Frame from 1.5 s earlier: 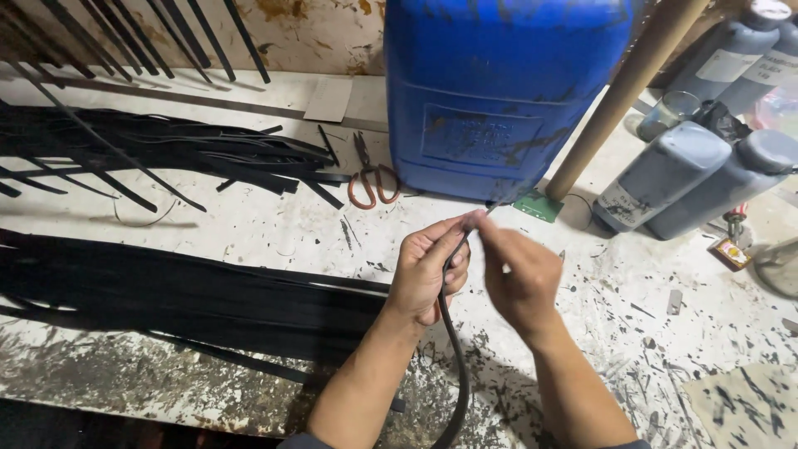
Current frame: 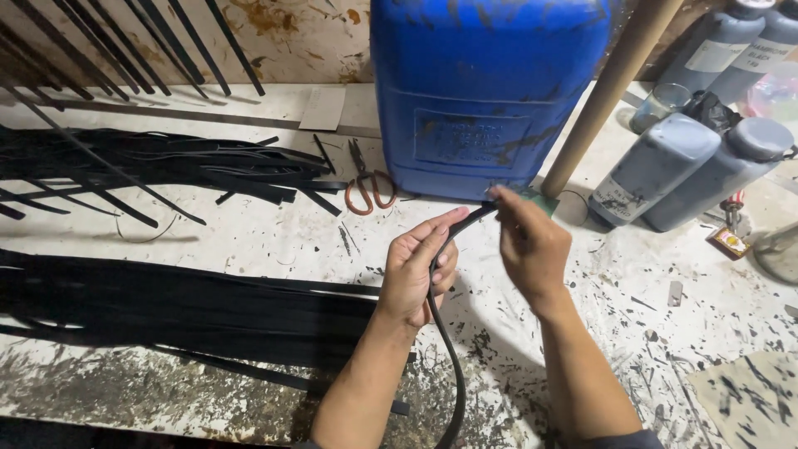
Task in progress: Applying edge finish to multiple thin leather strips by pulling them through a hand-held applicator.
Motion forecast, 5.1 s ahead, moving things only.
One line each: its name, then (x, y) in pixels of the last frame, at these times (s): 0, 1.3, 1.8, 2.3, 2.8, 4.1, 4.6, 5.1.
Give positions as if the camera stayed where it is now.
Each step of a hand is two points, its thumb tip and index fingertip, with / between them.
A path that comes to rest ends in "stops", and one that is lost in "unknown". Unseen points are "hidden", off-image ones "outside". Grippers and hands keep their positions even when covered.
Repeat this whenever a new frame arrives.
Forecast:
long thin black leather strip: (436, 312) (434, 296) (434, 295) (437, 295) (433, 297) (468, 286) (437, 293) (432, 282)
small dark edge applicator: (491, 192) hidden (479, 204) (480, 203) (481, 202) (527, 185) (481, 201) (468, 216)
left hand: (447, 228)/(463, 210) (449, 230)/(465, 217) (447, 227)/(460, 208) (450, 233)/(465, 214) (448, 230)/(463, 210) (484, 248)/(498, 231) (460, 231)/(474, 217) (456, 231)/(472, 216)
right hand: (503, 208)/(493, 190) (481, 235)/(466, 223) (492, 214)/(479, 199) (481, 231)/(468, 221) (488, 221)/(476, 211) (535, 195)/(528, 186) (494, 216)/(483, 202) (481, 219)/(466, 211)

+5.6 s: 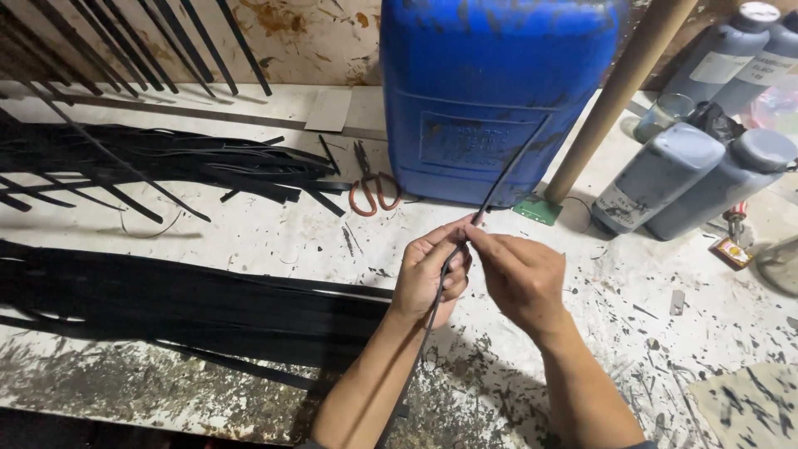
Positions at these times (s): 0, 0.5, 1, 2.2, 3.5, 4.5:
long thin black leather strip: (443, 277) (441, 284) (439, 291) (421, 278) (411, 373) outside
small dark edge applicator: (460, 233) (476, 217) (493, 199) hidden hidden (417, 390)
left hand: (461, 234)/(476, 220) (459, 236)/(475, 219) (462, 236)/(478, 219) (446, 219)/(453, 207) (424, 320)/(435, 297) (397, 413)/(415, 382)
right hand: (486, 236)/(470, 226) (486, 235)/(468, 224) (501, 219)/(489, 203) (460, 247)/(437, 239) (450, 310)/(431, 304) (446, 412)/(426, 402)

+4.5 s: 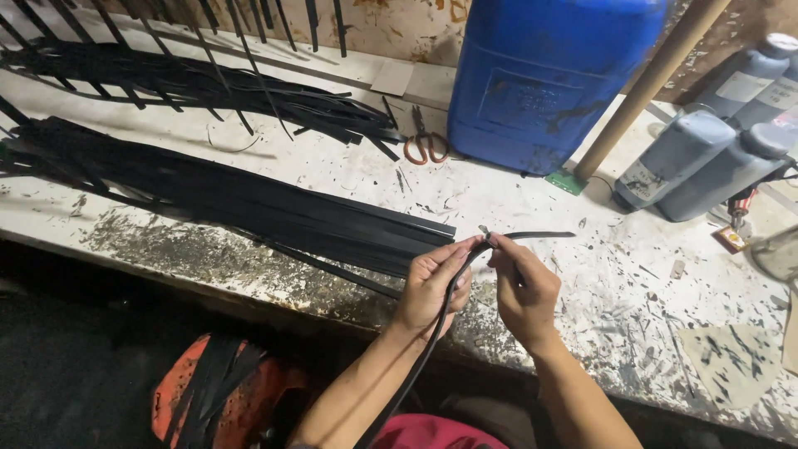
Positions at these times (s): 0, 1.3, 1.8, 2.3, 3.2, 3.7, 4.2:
long thin black leather strip: (449, 292) (466, 294) (460, 296) (454, 294) (450, 299) (442, 302) (442, 294)
small dark edge applicator: (484, 231) (490, 248) (477, 259) (466, 268) (475, 250) (447, 288) (418, 329)
left hand: (463, 251)/(478, 236) (478, 253)/(491, 236) (471, 261)/(482, 250) (469, 259)/(481, 252) (463, 270)/(476, 252) (463, 265)/(475, 252) (467, 254)/(474, 242)
right hand: (502, 251)/(492, 236) (502, 261)/(493, 246) (497, 267)/(484, 252) (485, 272)/(477, 255) (483, 273)/(477, 255) (467, 297)/(459, 280) (451, 326)/(430, 316)

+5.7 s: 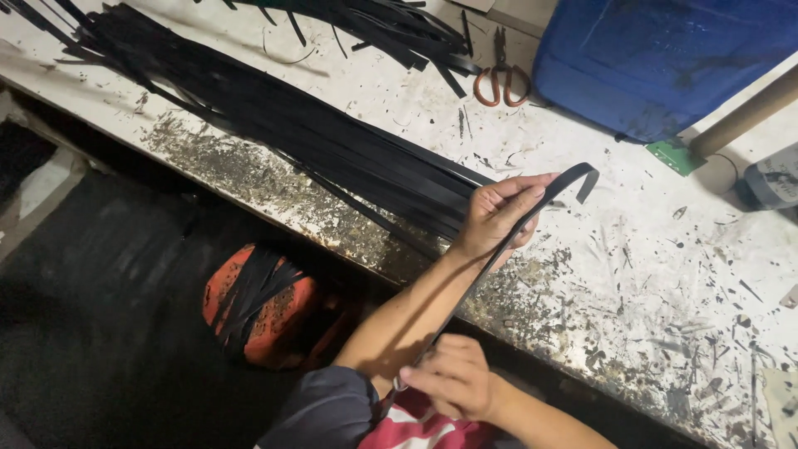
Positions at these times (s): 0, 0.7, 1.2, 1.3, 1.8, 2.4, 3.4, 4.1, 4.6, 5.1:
long thin black leather strip: (496, 254) (504, 245) (499, 247) (509, 249) (540, 249) (551, 229) (524, 228) (535, 221) (537, 218) (529, 228)
small dark edge applicator: (399, 383) (447, 312) (565, 198) (571, 192) (605, 162) (654, 120) hidden (514, 241) (577, 194) (533, 218)
left hand: (536, 197)/(551, 178) (535, 205)/(550, 192) (538, 197)/(550, 188) (543, 201)/(558, 179) (544, 262)/(550, 234) (544, 245)/(558, 233) (574, 167)/(579, 167) (579, 171)/(577, 168) (574, 169)/(576, 167) (575, 181)/(578, 181)
right hand: (443, 379)/(411, 363) (481, 316)/(463, 294) (555, 224)/(564, 193) (554, 218)/(568, 181) (606, 167)/(615, 157) (656, 128)/(662, 128) (546, 241)/(536, 218) (554, 246)/(534, 232) (593, 214)/(584, 196) (556, 229)/(550, 212)

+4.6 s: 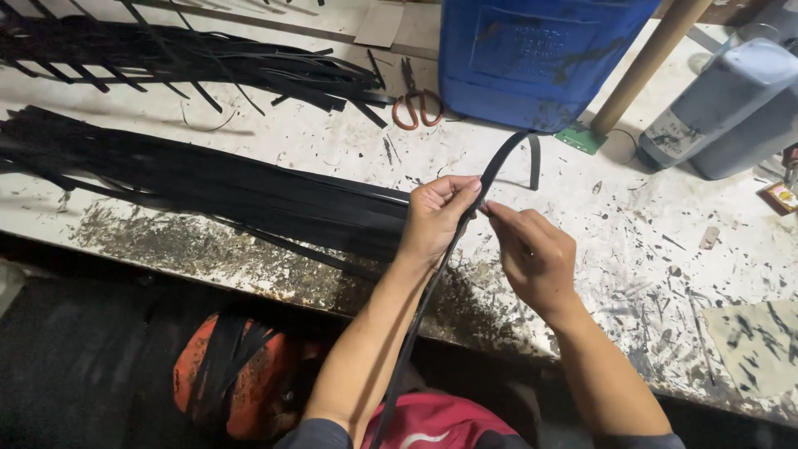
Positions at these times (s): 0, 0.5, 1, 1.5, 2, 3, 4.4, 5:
long thin black leather strip: (458, 232) (454, 242) (443, 266) (453, 266) (456, 262) (496, 240) (470, 245) (473, 241)
small dark edge applicator: (481, 205) (453, 234) hidden hidden hidden hidden hidden (424, 311)
left hand: (480, 180)/(482, 177) (483, 190)/(487, 189) (485, 190)/(485, 186) (492, 199)/(495, 194) (489, 193)/(493, 190) (481, 250)/(485, 267) (462, 240)/(467, 259) (463, 243)/(462, 260)
right hand: (501, 218)/(486, 205) (477, 238)/(465, 225) (472, 270)/(449, 256) (436, 344)/(420, 324) (471, 271)/(469, 258) (563, 140)/(545, 151) (470, 286)/(460, 266) (455, 311)/(440, 297)

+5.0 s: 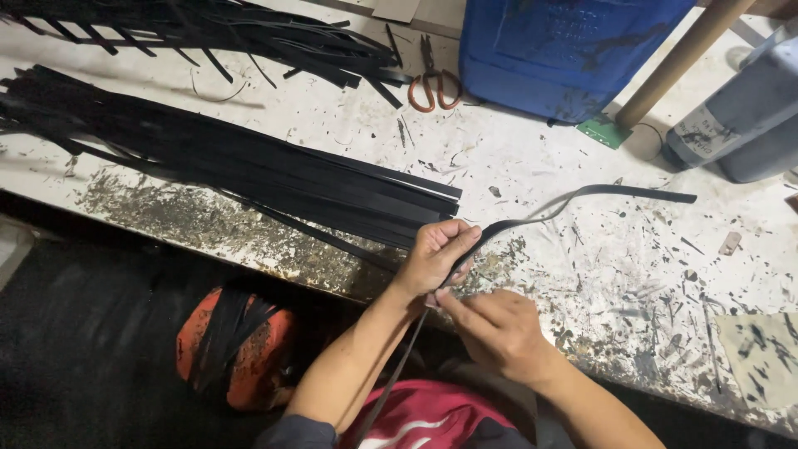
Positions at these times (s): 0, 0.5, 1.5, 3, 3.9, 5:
long thin black leather strip: (486, 232) (483, 234) (490, 231) (490, 235) (510, 232) (512, 224)
small dark edge applicator: (431, 301) (440, 288) (456, 264) hidden hidden hidden
left hand: (475, 233)/(474, 251) (478, 234)/(476, 251) (478, 225)/(475, 244) (453, 259)/(454, 281) (459, 251)/(462, 270) (466, 237)/(468, 261)
right hand: (463, 303)/(449, 288) (460, 313)/(435, 302) (478, 275)/(469, 256) (541, 202)/(536, 183) (455, 303)/(449, 294) (475, 289)/(464, 265)

